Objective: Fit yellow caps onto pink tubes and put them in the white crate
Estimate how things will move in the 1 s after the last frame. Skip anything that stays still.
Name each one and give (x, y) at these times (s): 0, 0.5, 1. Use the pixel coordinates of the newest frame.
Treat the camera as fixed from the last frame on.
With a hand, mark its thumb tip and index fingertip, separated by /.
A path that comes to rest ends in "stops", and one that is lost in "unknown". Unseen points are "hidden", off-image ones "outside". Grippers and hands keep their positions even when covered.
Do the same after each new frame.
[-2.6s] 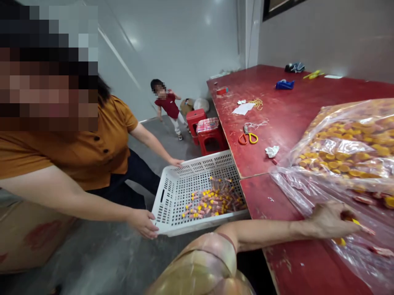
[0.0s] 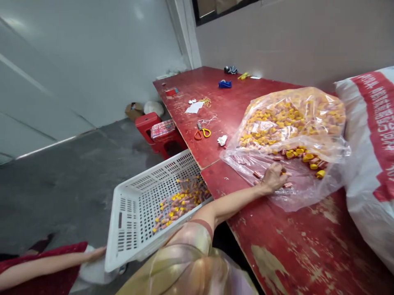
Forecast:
pink tube with yellow cap: (286, 175) (279, 178) (292, 219)
left hand: (291, 175)/(288, 174) (279, 177)/(276, 176) (288, 217)/(280, 212)

